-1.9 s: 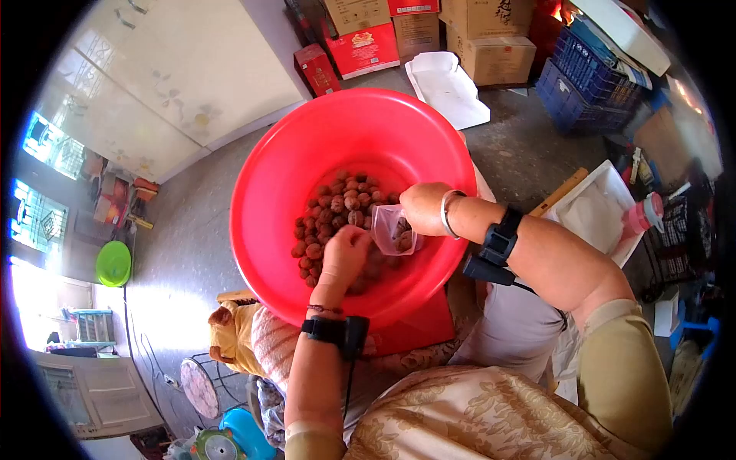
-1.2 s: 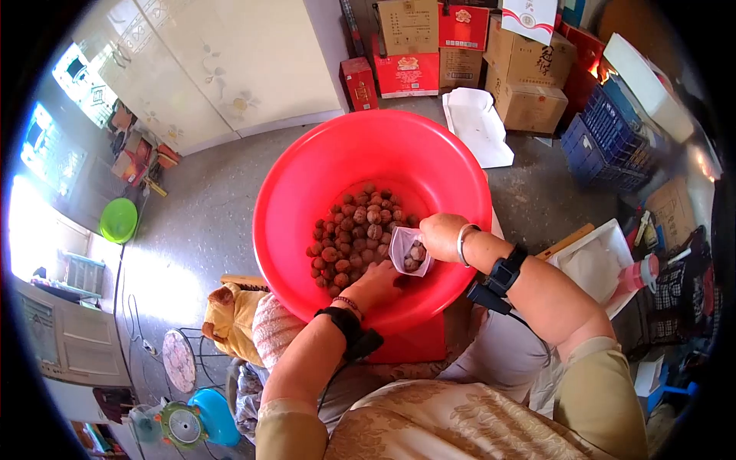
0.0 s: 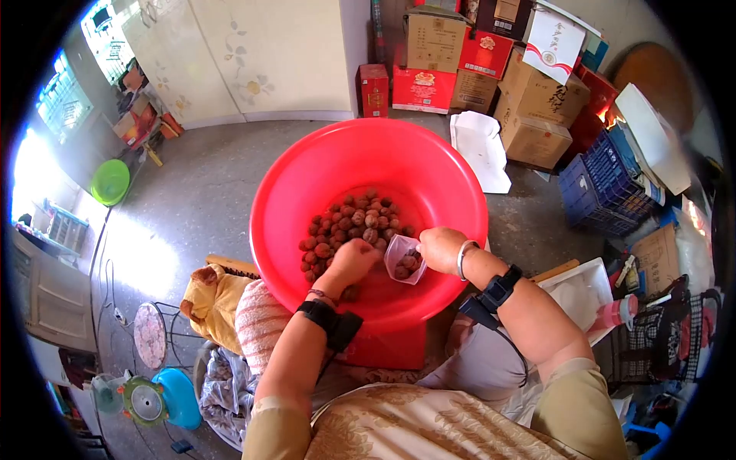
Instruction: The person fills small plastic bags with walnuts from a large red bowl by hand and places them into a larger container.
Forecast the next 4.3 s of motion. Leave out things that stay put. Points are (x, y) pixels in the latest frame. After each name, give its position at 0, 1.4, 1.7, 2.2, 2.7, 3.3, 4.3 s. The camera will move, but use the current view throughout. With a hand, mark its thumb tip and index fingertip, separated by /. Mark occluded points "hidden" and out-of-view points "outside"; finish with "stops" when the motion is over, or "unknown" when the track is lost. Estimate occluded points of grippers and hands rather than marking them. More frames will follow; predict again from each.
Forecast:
left hand: (379, 251)/(371, 247) (369, 224)/(378, 234) (374, 233)/(377, 229) (389, 251)/(383, 245) (387, 237)/(390, 231) (360, 287)/(362, 282) (366, 296)/(361, 285)
right hand: (424, 246)/(428, 246) (424, 244)/(429, 245) (427, 244)/(429, 245) (428, 246)/(429, 246) (437, 253)/(440, 251) stops

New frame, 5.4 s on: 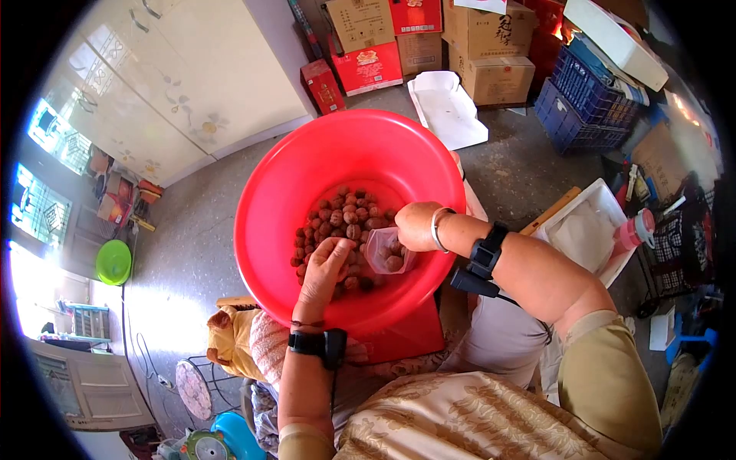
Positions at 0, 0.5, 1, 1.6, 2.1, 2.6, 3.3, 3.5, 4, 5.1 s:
small clear plastic bag: (389, 252) (391, 251) (388, 252) (390, 253) (389, 253) (391, 252) (390, 254) (391, 254) (379, 264) (387, 261)
brown walnut: hidden hidden hidden hidden (351, 232) (357, 242) (378, 253) hidden hidden hidden
left hand: (345, 239)/(352, 240) (365, 238)/(359, 227) (371, 284)/(380, 272) (384, 290)/(387, 274) (354, 234)/(352, 227) (363, 239)/(362, 236) (370, 243)/(362, 233) (372, 249)/(373, 229) (369, 247)/(373, 246) (372, 251)/(366, 252)
right hand: (412, 233)/(413, 231) (414, 234)/(414, 231) (416, 233)/(414, 231) (412, 233)/(416, 231) (414, 233)/(413, 230) (414, 233)/(413, 231) (412, 231)/(413, 229) (410, 225)/(412, 224) (396, 272)/(396, 235) (407, 252)/(398, 232)

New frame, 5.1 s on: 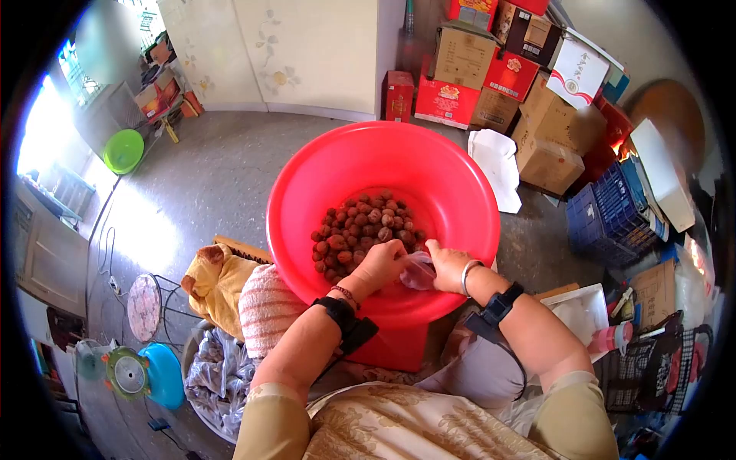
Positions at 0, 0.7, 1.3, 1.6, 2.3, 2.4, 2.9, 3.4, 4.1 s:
small clear plastic bag: (417, 271) (419, 269) (408, 291) (355, 318) (169, 392) (178, 397) (171, 406) (197, 405) (217, 406)
left hand: (410, 257)/(402, 256) (397, 271)/(396, 251) (391, 279)/(388, 272) (334, 302)/(332, 300) (146, 390)/(152, 397) (156, 396)/(163, 403) (154, 412)/(161, 413) (180, 410)/(187, 411) (204, 411)/(208, 411)
right hand: (439, 271)/(437, 252) (435, 244)/(434, 243) (423, 253)/(425, 257) (412, 257)/(423, 256) (444, 226)/(454, 229) (444, 229)/(455, 232) (456, 228)/(465, 232) (452, 225)/(460, 228) (446, 230)/(455, 230)

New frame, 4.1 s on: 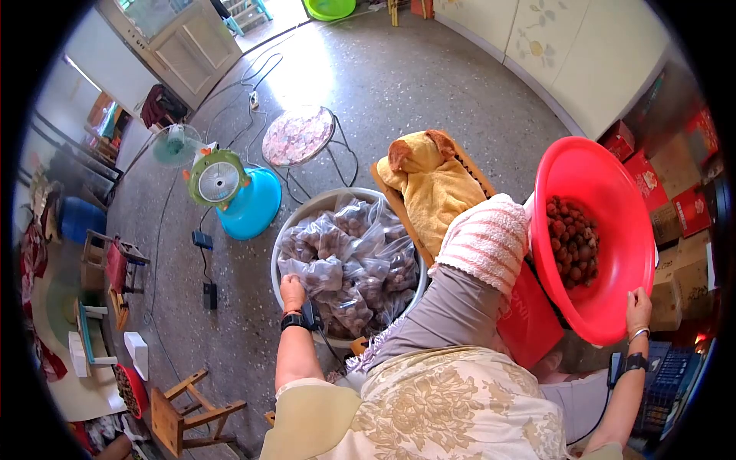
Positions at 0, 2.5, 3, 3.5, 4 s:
small clear plastic bag: hidden hidden hidden (660, 395) (659, 284)

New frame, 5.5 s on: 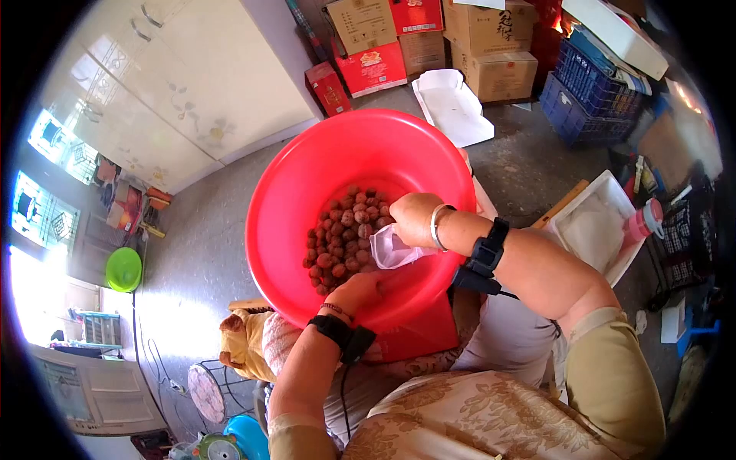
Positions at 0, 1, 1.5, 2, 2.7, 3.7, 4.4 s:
small clear plastic bag: (394, 247) (404, 246) (400, 237) (402, 232) (403, 240) (398, 245) (401, 247)
left hand: (385, 289)/(389, 276) (397, 253)/(392, 229) (361, 231)/(356, 223) (386, 262)/(395, 247) (399, 287)/(407, 265) (386, 247)/(383, 232) (382, 246)/(377, 234)
right hand: (407, 226)/(408, 223) (404, 237)/(413, 221) (417, 219)/(417, 217) (417, 215)/(418, 212) (420, 224)/(418, 221) (413, 228)/(412, 226) (414, 231)/(413, 226)

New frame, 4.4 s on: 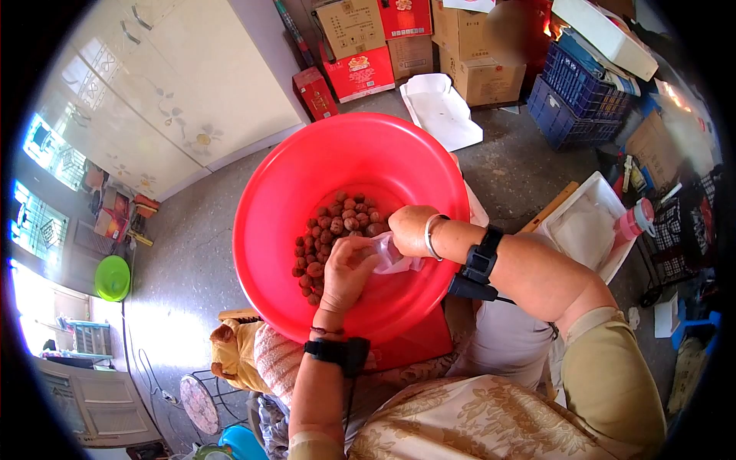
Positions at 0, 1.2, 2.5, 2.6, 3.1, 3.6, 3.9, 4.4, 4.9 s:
small clear plastic bag: (393, 254) (381, 243) (389, 253) stops
left hand: (374, 254)/(369, 242) (340, 236)/(343, 232) (374, 294)/(373, 283) (376, 294)/(376, 284) (349, 244)/(340, 237) (348, 240)/(343, 236) (380, 287)/(390, 275) (386, 296)/(387, 273) (358, 244)/(351, 244)

